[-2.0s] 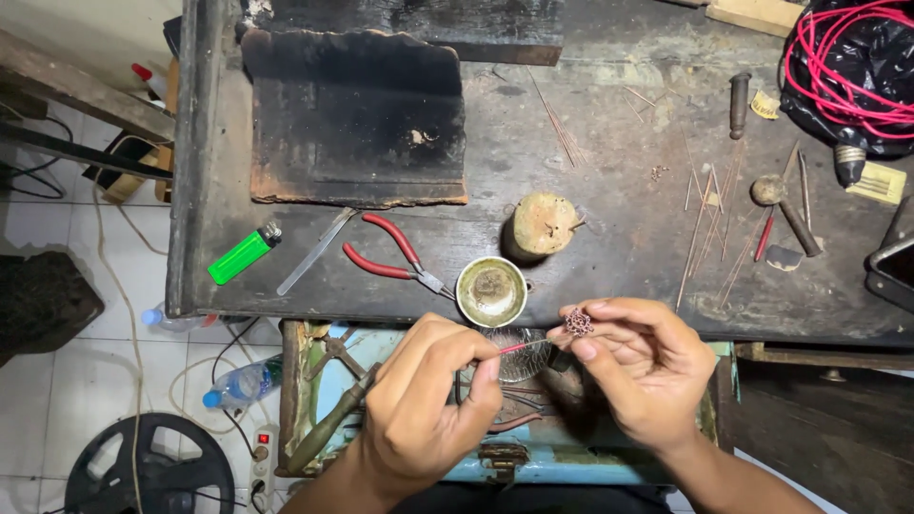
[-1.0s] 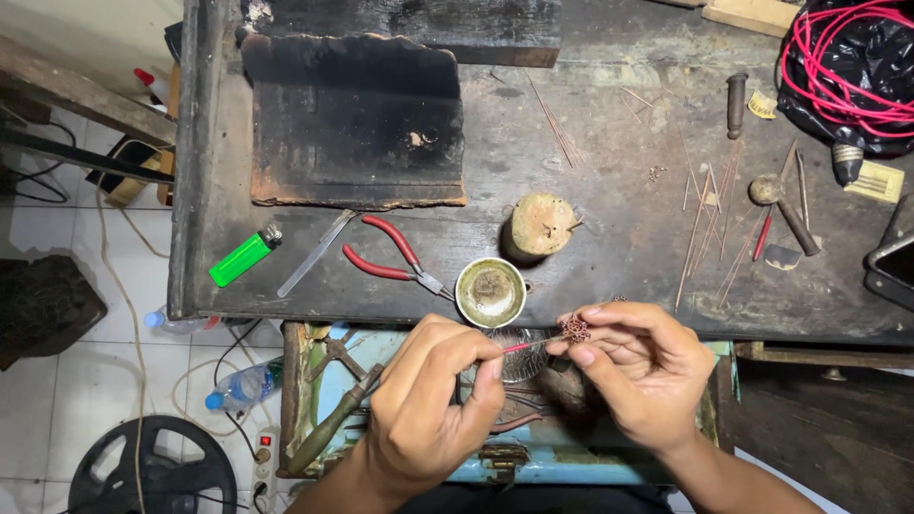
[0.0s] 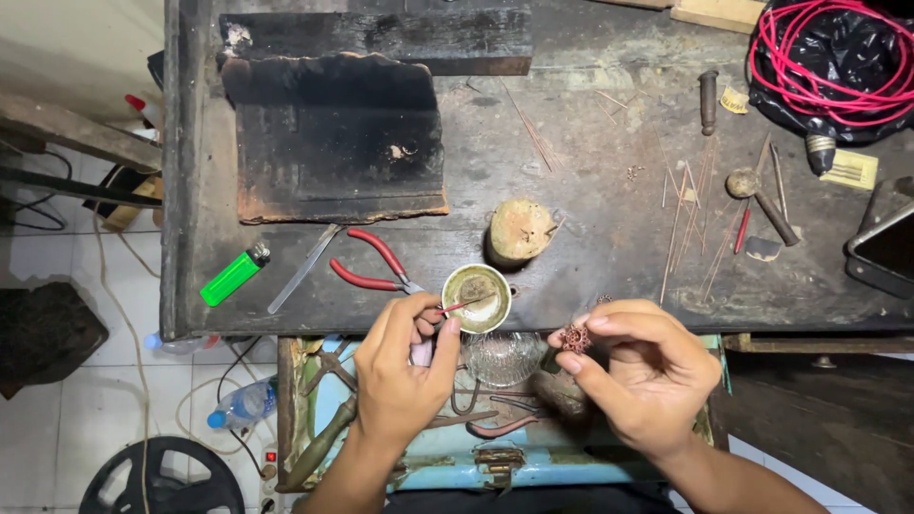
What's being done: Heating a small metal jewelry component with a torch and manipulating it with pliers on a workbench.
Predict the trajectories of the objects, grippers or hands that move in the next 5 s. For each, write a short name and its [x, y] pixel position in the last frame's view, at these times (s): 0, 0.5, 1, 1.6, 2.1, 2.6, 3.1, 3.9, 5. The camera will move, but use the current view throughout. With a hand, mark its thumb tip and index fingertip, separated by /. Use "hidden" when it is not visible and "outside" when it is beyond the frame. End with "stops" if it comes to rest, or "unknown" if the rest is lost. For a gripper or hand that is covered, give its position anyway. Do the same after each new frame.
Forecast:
small copper filigree jewelry piece: [574, 338] [592, 350] [614, 362] [624, 353] [624, 355] [626, 356] [627, 354] [646, 365] [614, 354]
left hand: [452, 320]/[439, 303] [450, 314]/[435, 296] [451, 310]/[437, 298] [452, 311]/[437, 300] [446, 313]/[441, 302] [442, 312]/[441, 304] [442, 313]/[442, 304] [443, 311]/[441, 305] [435, 326]/[422, 302]
right hand: [566, 355]/[593, 329] [591, 370]/[609, 337] [630, 384]/[621, 339] [650, 362]/[616, 332] [649, 363]/[619, 332] [649, 362]/[615, 331] [646, 376]/[611, 328] [674, 366]/[612, 339] [628, 375]/[606, 332]

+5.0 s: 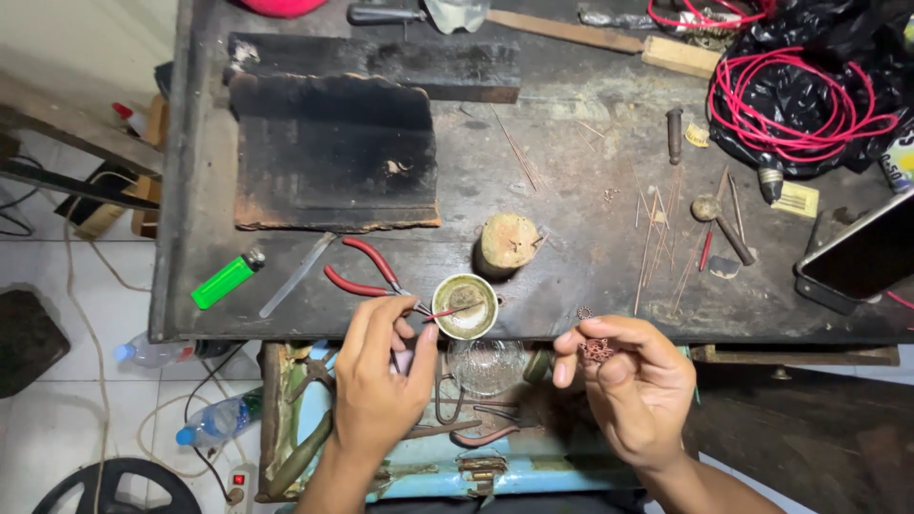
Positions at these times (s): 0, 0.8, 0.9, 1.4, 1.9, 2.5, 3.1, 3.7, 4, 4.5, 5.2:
small copper filigree jewelry piece: [597, 350] [443, 288] [407, 274] [383, 172] [397, 166] stops
green lighter: [227, 278] [227, 278] [227, 278] [227, 278] [227, 278] [227, 278] [242, 266] [384, 260] [430, 251] [251, 288] [214, 293]
metal gas torch with hose: hidden hidden hidden hidden hidden [42, 299] [445, 289] [464, 297] [471, 297] [456, 289] [379, 287]
light blue tool drawer: [481, 433] [456, 424] [456, 424] [449, 386] [510, 369] stops
left hand: [429, 327]/[417, 304] [469, 468]/[474, 466] [487, 470]/[464, 454] [456, 416]/[438, 403] [109, 186]/[112, 194] [3, 278]/[22, 275] [245, 287]/[223, 250] [363, 213]/[399, 271] [417, 224]/[444, 257] [271, 279]/[248, 278] [391, 373]/[394, 353]
right hand: [610, 368]/[589, 330] [436, 313]/[444, 274] [406, 290]/[409, 264] [385, 181]/[381, 166] [388, 189]/[403, 140] [407, 346]/[391, 349] [459, 390]/[435, 354] [478, 404]/[491, 330] [471, 412]/[491, 334] [451, 400]/[474, 320] [411, 422]/[417, 335]

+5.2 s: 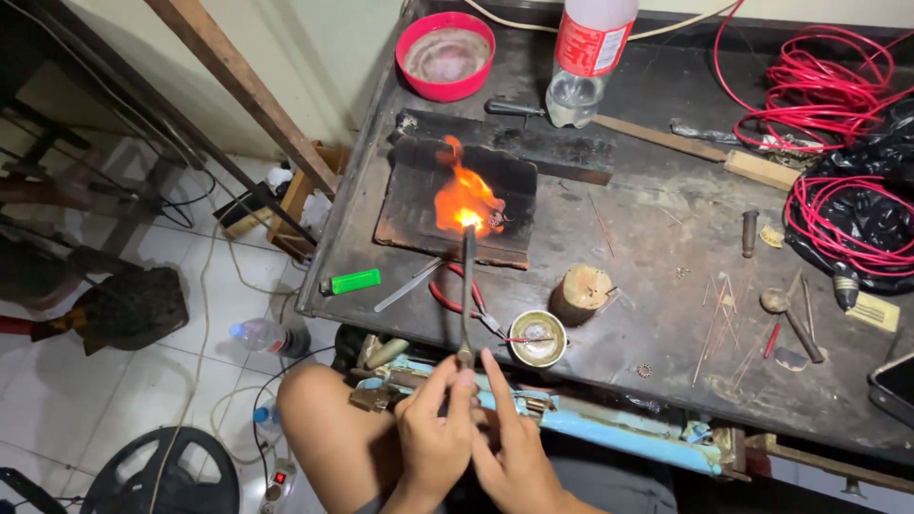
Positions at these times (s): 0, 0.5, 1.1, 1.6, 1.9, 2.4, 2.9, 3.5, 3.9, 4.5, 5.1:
left hand: [463, 376]/[468, 362] [451, 385]/[444, 357] [460, 381]/[453, 355] stops
right hand: [468, 427]/[488, 353] [470, 445]/[454, 401] [478, 441]/[457, 385] stops

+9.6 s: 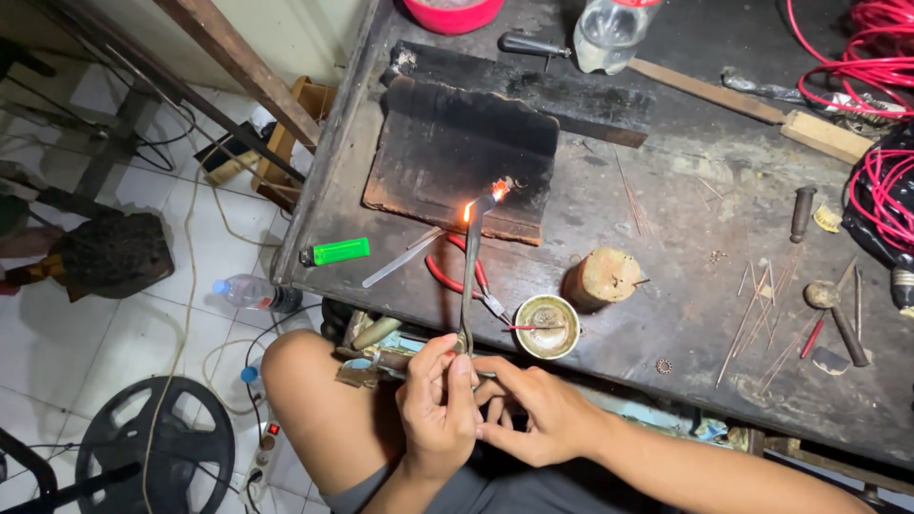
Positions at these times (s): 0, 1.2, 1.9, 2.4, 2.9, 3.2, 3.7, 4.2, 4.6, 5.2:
metal gas torch with hose: [467, 288] [459, 289] [444, 290] [444, 287] [446, 289] [450, 285] [447, 281] [148, 125] [270, 150] [253, 121]
light blue tool drawer: [578, 395] [578, 395] [578, 395] [578, 395] [578, 395] [578, 395] [578, 395] [553, 413] stops
left hand: [460, 365]/[454, 339] [454, 361]/[446, 339] [444, 356]/[432, 334] [443, 352]/[432, 331] [444, 353]/[434, 327] [447, 348]/[437, 325] [441, 343]/[434, 317] [162, 139]/[127, 107] [282, 153]/[286, 153] [212, 143]/[229, 150]
right hand: [476, 429]/[460, 373] [472, 429]/[456, 369] [469, 430]/[455, 367] [470, 432]/[455, 362] [470, 434]/[457, 368] [469, 427]/[457, 364] [483, 445]/[483, 436] [659, 422]/[655, 453] [628, 427]/[635, 447] [622, 430]/[633, 448]

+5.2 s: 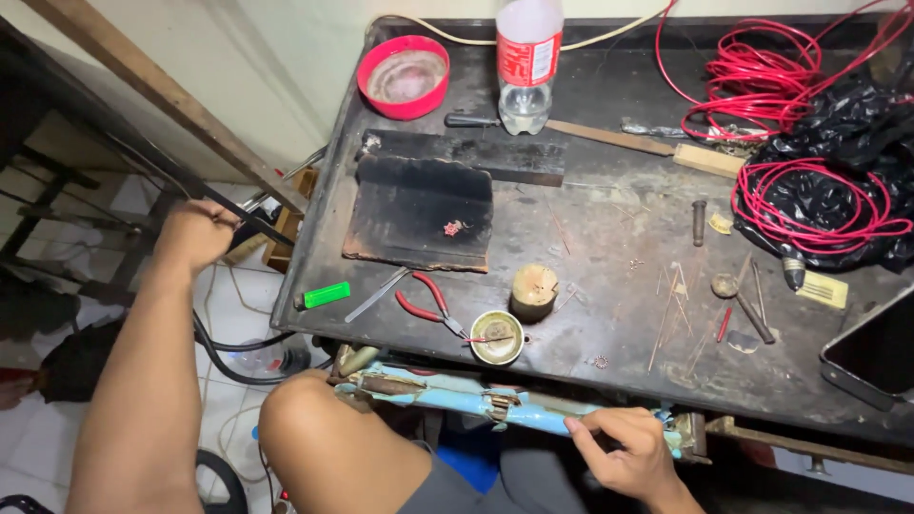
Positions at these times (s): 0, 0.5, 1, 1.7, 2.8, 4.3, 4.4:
metal gas torch with hose: [257, 201] [298, 191] hidden hidden hidden hidden hidden
steel tweezers: [377, 294] [377, 294] [377, 294] [377, 294] [422, 228] [399, 87] [400, 88]
light blue tool drawer: [503, 401] [489, 393] [493, 399] [488, 434] [498, 420] stops
left hand: [224, 221]/[238, 225] [266, 246]/[280, 261] [260, 294]/[260, 287] [341, 318]/[354, 310] [409, 230]/[409, 236] [388, 102]/[385, 89] [387, 103]/[381, 90]
right hand: [569, 420]/[582, 436] [550, 420]/[560, 421] [533, 431]/[544, 414] [567, 489]/[562, 480] [631, 430]/[636, 430] [625, 430]/[629, 433] [624, 430]/[629, 434]

